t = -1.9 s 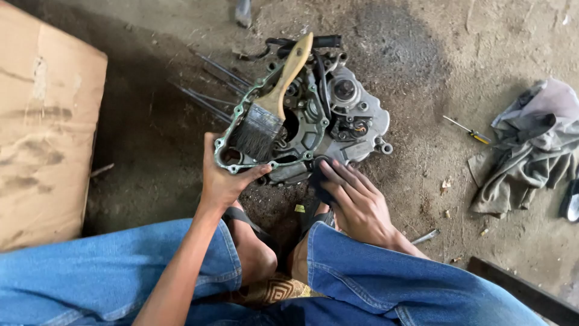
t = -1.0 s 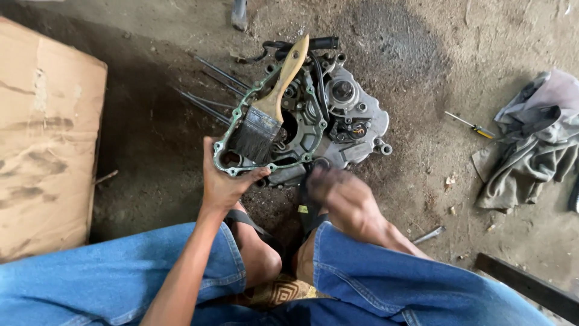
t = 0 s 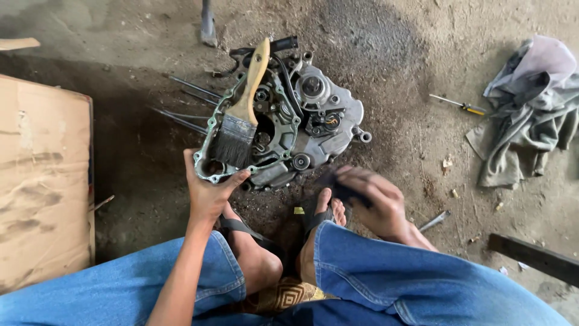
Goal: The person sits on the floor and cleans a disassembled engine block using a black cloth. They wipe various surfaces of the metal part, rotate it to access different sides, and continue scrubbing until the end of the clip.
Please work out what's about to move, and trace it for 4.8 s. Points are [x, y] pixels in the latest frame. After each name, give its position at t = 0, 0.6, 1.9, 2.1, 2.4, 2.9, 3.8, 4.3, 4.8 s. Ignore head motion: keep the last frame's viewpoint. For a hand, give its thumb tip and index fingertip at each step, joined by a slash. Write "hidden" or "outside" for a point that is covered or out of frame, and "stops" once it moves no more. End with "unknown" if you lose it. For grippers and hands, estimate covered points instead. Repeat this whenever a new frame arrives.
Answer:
metal engine block: [279, 122] [280, 122] [276, 118] [274, 116] [273, 115] [275, 112] [267, 115] [263, 111] [268, 111]
black cloth: [345, 189] [337, 170] [270, 186] [272, 179] [266, 178] [255, 195] [280, 189] [281, 183] [503, 158]
left hand: [255, 177]/[214, 151] [256, 178]/[216, 152] [247, 175]/[210, 154] [246, 174]/[210, 153] [246, 174]/[209, 150] [224, 156]/[212, 145] [227, 150]/[208, 126] [231, 153]/[215, 140] [213, 163]/[193, 148]
right hand: [346, 192]/[338, 180] [329, 182]/[320, 173] [274, 205]/[257, 194] [281, 206]/[264, 188] [270, 186]/[272, 177] [272, 221]/[248, 189] [281, 201]/[274, 179] [279, 197]/[277, 180] [512, 187]/[514, 151]

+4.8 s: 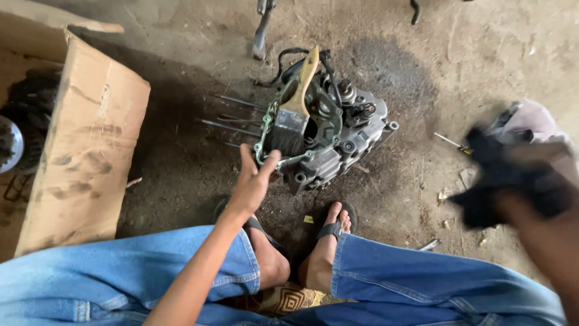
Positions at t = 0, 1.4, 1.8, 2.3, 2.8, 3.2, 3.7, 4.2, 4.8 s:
black cloth: [502, 179] [334, 192] [305, 179] [334, 190] [277, 239] [305, 176] [298, 186] [312, 185] [350, 179]
right hand: [509, 201]/[510, 175] [330, 204]/[330, 180] [310, 195]/[303, 174] [336, 193]/[325, 169] [278, 237]/[265, 222] [317, 184]/[299, 168] [303, 198]/[290, 176] [316, 193]/[308, 173] [340, 190]/[346, 188]

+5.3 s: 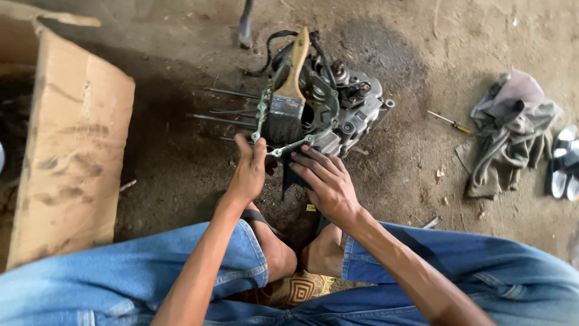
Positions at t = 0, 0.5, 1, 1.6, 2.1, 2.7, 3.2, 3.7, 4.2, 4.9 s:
black cloth: [296, 173] [305, 160] [302, 160] [310, 161] [304, 163] [309, 165] [317, 165] [307, 166] [313, 164] [305, 163]
right hand: [308, 179]/[289, 163] [319, 169]/[312, 144] [310, 176]/[309, 144] [324, 171]/[312, 148] [323, 173]/[313, 147] [326, 173]/[310, 146] [332, 177]/[316, 152] [325, 175]/[307, 151] [336, 178]/[316, 148] [330, 171]/[315, 145]

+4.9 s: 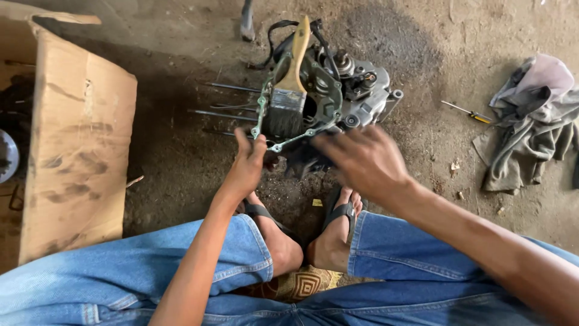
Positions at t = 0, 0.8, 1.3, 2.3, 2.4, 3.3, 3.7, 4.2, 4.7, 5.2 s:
metal engine block: [322, 96] [322, 98] [324, 97] [315, 103] [319, 100] [316, 99] [314, 101] [311, 99] stops
black cloth: [306, 158] [303, 156] [304, 157] [351, 137] [323, 160] [327, 158] [330, 170] [314, 180] [311, 179] [293, 180]
left hand: [268, 131]/[243, 126] [263, 136]/[249, 127] [262, 138]/[245, 128] [260, 134]/[233, 131] [262, 133]/[235, 130] [257, 129]/[230, 125] [256, 127]/[231, 124] [253, 126]/[226, 122] [250, 130]/[225, 126] [249, 128]/[223, 124]
right hand: [332, 165]/[316, 139] [329, 160]/[313, 148] [323, 167]/[305, 156] [333, 168]/[343, 133] [301, 176]/[314, 159] [318, 178]/[322, 152] [328, 189]/[334, 164] [313, 185]/[319, 168] [315, 182]/[319, 170] [293, 188]/[294, 177]

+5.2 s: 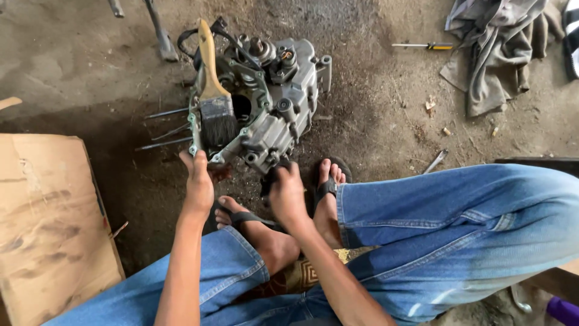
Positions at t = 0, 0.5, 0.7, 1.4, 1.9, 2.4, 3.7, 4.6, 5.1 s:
black cloth: [274, 178] [281, 174] [284, 172] [283, 171] [284, 174] [297, 166] [297, 177] [272, 173] [267, 175]
left hand: [201, 148]/[184, 150] [204, 147]/[186, 150] [202, 146]/[184, 148] [202, 134]/[180, 138] [199, 141]/[180, 144] [190, 144]/[171, 147] [190, 148]/[180, 141] [198, 137]/[174, 139] [198, 139]/[178, 142]
right hand: [276, 186]/[274, 175] [286, 183]/[293, 154] [290, 179]/[292, 149] [289, 178]/[291, 150] [290, 179]/[290, 152] [305, 170]/[314, 160] [304, 171]/[298, 157] [269, 176]/[271, 156] [264, 189]/[278, 157]

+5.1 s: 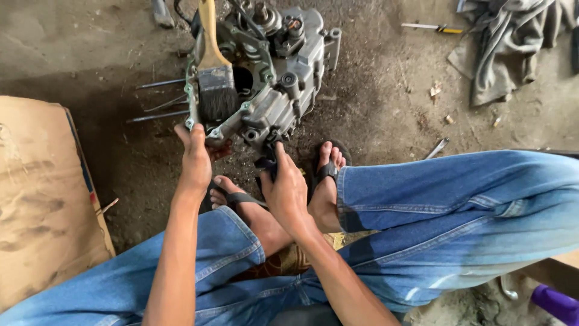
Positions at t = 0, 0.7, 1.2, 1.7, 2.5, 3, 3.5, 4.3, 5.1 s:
metal engine block: [256, 72] [257, 76] [255, 73] [256, 77] [254, 85] [255, 80] [251, 80] stops
black cloth: [268, 162] [255, 175] [254, 161] [282, 154] [312, 106] [303, 130] [299, 132] [291, 142] [297, 137]
left hand: [196, 123]/[176, 126] [198, 128]/[181, 133] [201, 121]/[180, 127] [200, 123]/[181, 128] [194, 135]/[176, 137] [198, 139]/[204, 127] [194, 137]/[194, 121] [198, 122]/[170, 123] [192, 142]/[197, 128]
right hand: [265, 176]/[279, 143] [253, 195]/[268, 156] [257, 176]/[259, 145] [286, 166]/[287, 136] [310, 119]/[320, 97] [298, 145]/[305, 124] [300, 140]/[304, 120] [294, 150]/[295, 126] [291, 148]/[296, 127]

